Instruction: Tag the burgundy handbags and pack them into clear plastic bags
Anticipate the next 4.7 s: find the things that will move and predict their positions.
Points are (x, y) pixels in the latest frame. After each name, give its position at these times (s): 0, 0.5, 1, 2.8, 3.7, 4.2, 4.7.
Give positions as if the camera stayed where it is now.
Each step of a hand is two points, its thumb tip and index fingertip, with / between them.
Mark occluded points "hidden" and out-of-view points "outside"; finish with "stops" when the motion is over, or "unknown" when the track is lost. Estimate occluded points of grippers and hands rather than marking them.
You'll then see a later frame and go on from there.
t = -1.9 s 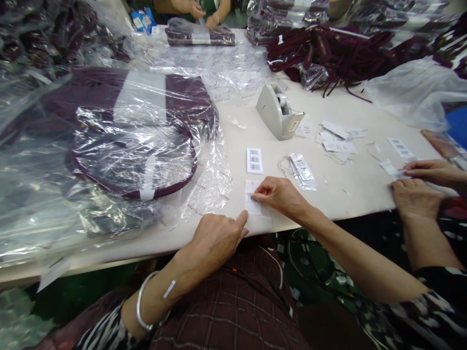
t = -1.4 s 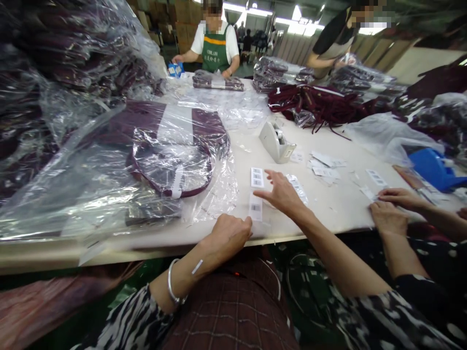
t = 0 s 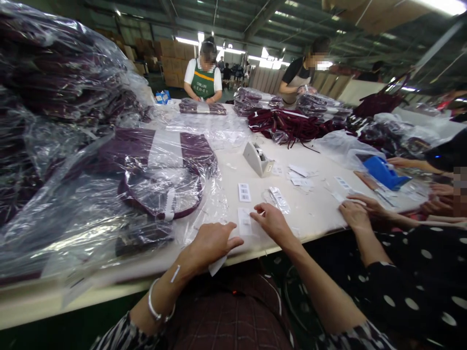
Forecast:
white barcode sticker sheet: (217, 262) (233, 199) (230, 186) (236, 218) hidden hidden (231, 219)
white hang tag with string: hidden hidden hidden (295, 166) (295, 163) (306, 141) (249, 213)
left hand: (239, 238)/(234, 227) (231, 199)/(237, 188) (229, 202)/(228, 189) (232, 217)/(230, 219) unknown
right hand: (251, 214)/(253, 211) (246, 195)/(243, 192) (249, 233)/(243, 213) (264, 192)/(262, 193) (296, 170)/(297, 170) (310, 149)/(309, 148) (255, 206)/(252, 205)

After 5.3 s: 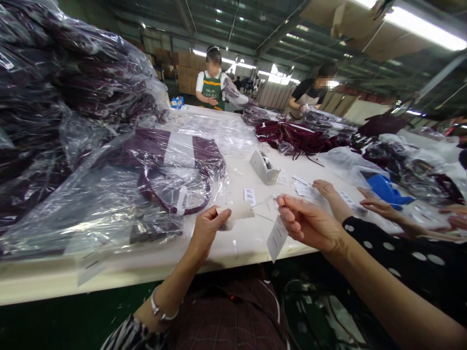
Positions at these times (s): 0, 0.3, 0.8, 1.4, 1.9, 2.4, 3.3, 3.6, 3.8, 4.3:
white barcode sticker sheet: (224, 221) (229, 222) (231, 230) (234, 214) (239, 218) (222, 204) (239, 240) (233, 244) (230, 245) (231, 249)
white hang tag with string: (241, 212) (247, 218) (246, 215) (250, 220) (255, 215) (251, 219) (250, 225) (247, 225) (244, 226) (245, 234)
left hand: (230, 211)/(228, 217) (241, 223)/(238, 225) (238, 218)/(233, 226) (234, 227)/(239, 224) (234, 233)/(243, 230) (221, 221)/(227, 213) (245, 229)/(242, 243) (239, 229)/(232, 243) (236, 230)/(227, 244) (241, 237)/(231, 247)
right hand: (284, 199)/(280, 206) (286, 192)/(282, 197) (270, 215)/(271, 211) (277, 220)/(273, 220) (262, 211)/(263, 229) (260, 217)/(262, 226) (260, 226)/(251, 213) (269, 214)/(266, 215) (275, 217)/(270, 218) (260, 242)/(258, 239)

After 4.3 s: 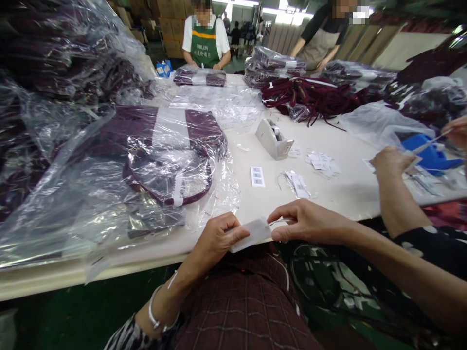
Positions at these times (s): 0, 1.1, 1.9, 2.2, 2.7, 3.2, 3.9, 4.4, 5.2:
white barcode sticker sheet: (238, 242) hidden hidden hidden hidden (240, 211) (242, 224) (241, 225) (242, 232)
white hang tag with string: (252, 232) (254, 213) (255, 207) stops
left hand: (248, 229)/(238, 238) (243, 214)/(241, 216) (257, 234)/(257, 226) (254, 230)/(253, 227) (253, 229)/(253, 227) (246, 215)/(248, 196) (246, 227)/(243, 217) (245, 228)/(242, 228) (243, 220)/(241, 229)
right hand: (271, 237)/(269, 228) (268, 213)/(265, 213) (262, 197)/(262, 199) (278, 189)/(278, 181) (264, 203)/(253, 200) (271, 191)/(267, 188) (254, 213)/(256, 206) (249, 219)/(251, 221) (248, 227)/(253, 233)

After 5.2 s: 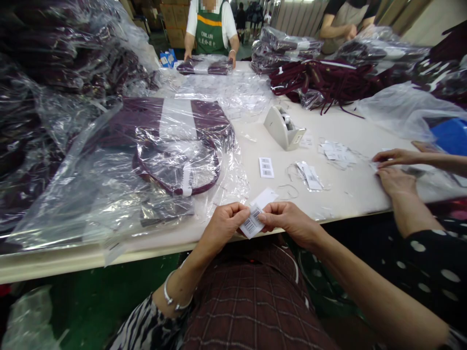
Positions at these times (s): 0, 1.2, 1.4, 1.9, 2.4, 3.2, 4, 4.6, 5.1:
white barcode sticker sheet: (252, 223) (249, 220) (252, 219) (255, 215) (253, 226) (262, 226) (257, 239) (255, 245) hidden
left hand: (253, 211)/(251, 219) (246, 205)/(245, 213) (252, 215)/(251, 206) (254, 210)/(245, 220) (255, 220)/(248, 228) (263, 224)/(256, 234) (260, 226)/(261, 227) (258, 229)/(258, 234) (270, 236)/(272, 241)
right hand: (258, 217)/(263, 223) (258, 212)/(263, 215) (258, 212)/(264, 215) (269, 203)/(273, 205) (274, 198)/(278, 204) (270, 206)/(271, 210) (266, 209)/(269, 216) (269, 205)/(272, 210) (268, 194)/(272, 197)

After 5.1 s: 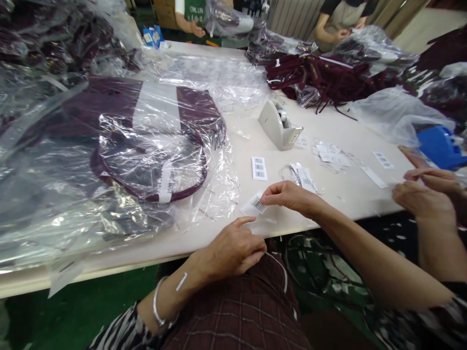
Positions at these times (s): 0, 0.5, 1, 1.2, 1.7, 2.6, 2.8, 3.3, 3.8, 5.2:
left hand: (262, 251)/(263, 255) (257, 243)/(259, 249) (258, 241)/(259, 248) (258, 242)/(258, 248) (257, 242)/(258, 248) (257, 240)/(256, 247) (257, 240)/(256, 247) (256, 239)/(257, 246) (255, 239)/(256, 246) (254, 240)/(253, 247)
right hand: (261, 202)/(265, 205) (256, 202)/(263, 206) (256, 202)/(262, 205) (256, 202)/(261, 205) (256, 202)/(261, 206) (257, 203)/(261, 207) (257, 203)/(261, 207) (257, 204)/(262, 208) (258, 204)/(261, 208) (243, 182)/(248, 162)

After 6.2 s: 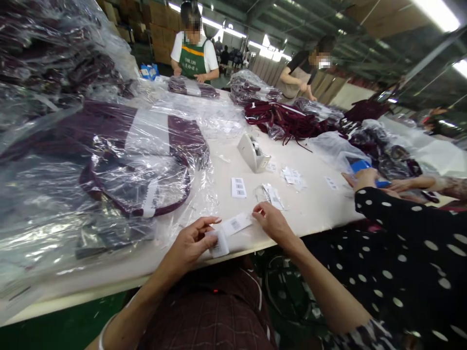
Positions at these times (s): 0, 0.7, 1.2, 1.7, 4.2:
white barcode sticker sheet: (219, 243) (214, 243) (215, 228) (219, 231) (208, 225)
white hang tag with string: (236, 224) (236, 225) (268, 199) (268, 199) hidden
left hand: (218, 234)/(220, 222) (217, 231)/(214, 228) (214, 222)/(212, 216) (220, 220)/(213, 219) (212, 211)/(207, 224)
right hand: (254, 215)/(253, 213) (244, 232)/(243, 221) unknown

